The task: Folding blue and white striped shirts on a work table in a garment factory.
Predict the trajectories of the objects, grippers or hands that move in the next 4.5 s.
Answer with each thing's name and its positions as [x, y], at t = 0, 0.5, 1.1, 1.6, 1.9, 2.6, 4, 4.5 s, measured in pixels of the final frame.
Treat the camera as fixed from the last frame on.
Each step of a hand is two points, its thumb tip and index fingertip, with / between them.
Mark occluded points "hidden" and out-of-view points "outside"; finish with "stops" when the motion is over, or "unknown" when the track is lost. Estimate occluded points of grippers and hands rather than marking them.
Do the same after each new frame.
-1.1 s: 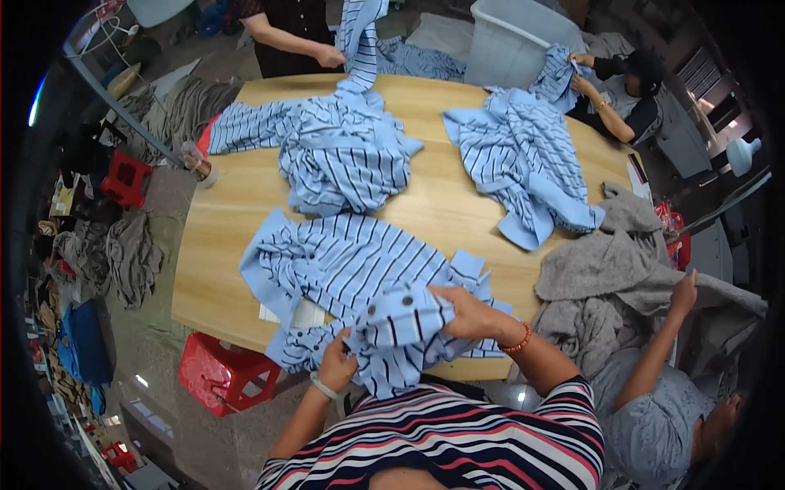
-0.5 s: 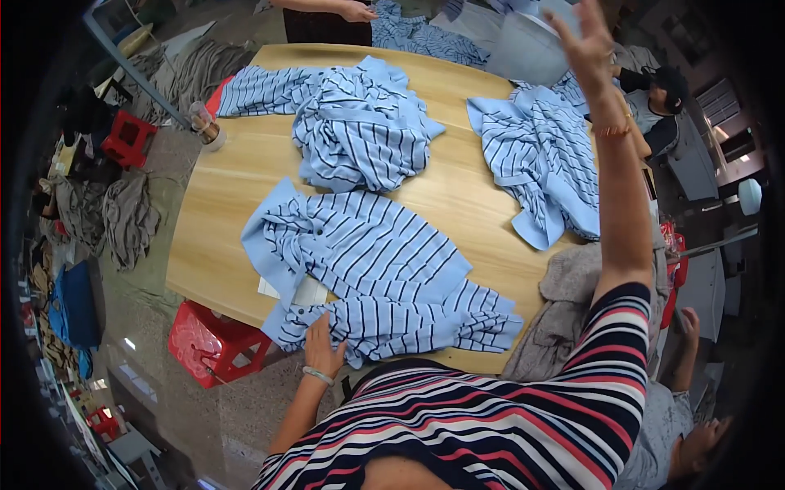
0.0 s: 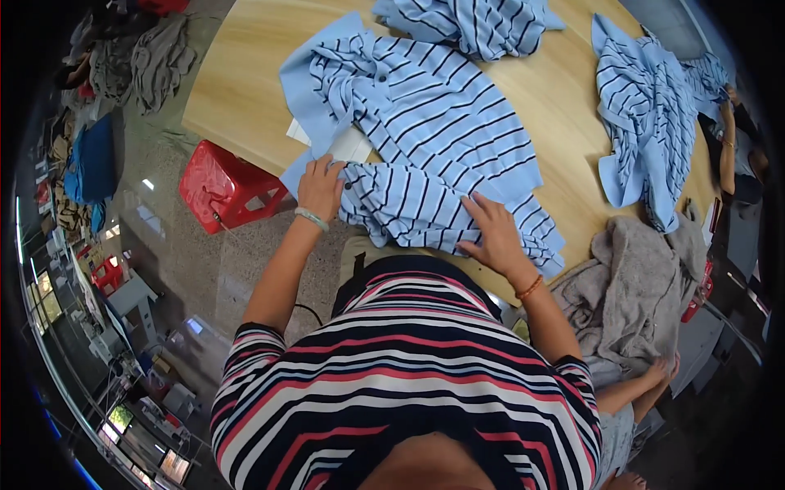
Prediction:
light blue striped buttoned shirt: [420, 208] [423, 208] [411, 172] [437, 150] [429, 146] [471, 154] [469, 161] [463, 163]
left hand: [338, 182]/[341, 162] [342, 171]/[348, 151] [287, 133]/[289, 108] [387, 180]/[387, 159] [365, 163]/[368, 163] [433, 192]/[432, 183] [432, 195]/[427, 189] [429, 195]/[418, 197]
right hand: [469, 233]/[469, 197] [517, 203]/[519, 181] [544, 180]/[544, 170] [459, 164]/[449, 145] [451, 153]/[446, 148] [441, 192]/[439, 186] [444, 202]/[445, 190] [446, 204]/[441, 196]

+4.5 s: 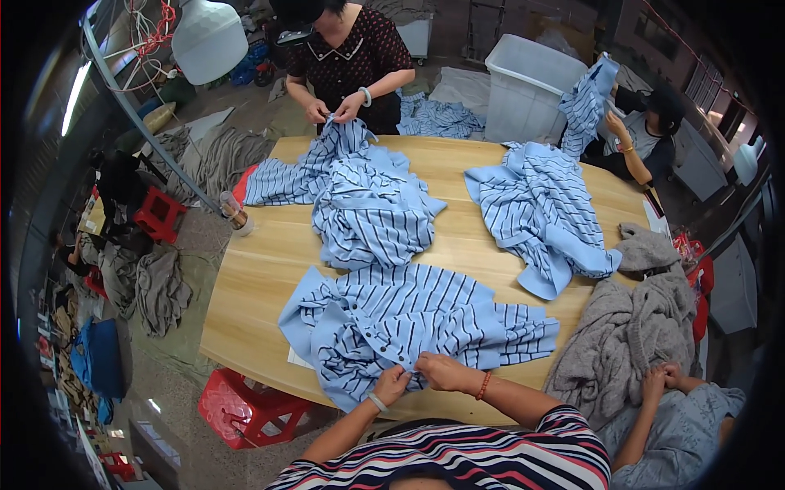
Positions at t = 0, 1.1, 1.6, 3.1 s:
left hand: [409, 374]/[403, 379] [392, 387]/[392, 377] [395, 388]/[397, 380] [392, 371]/[396, 373]
right hand: [422, 374]/[417, 370] [403, 382]/[400, 378] [400, 388]/[399, 385] [403, 378]/[402, 370]

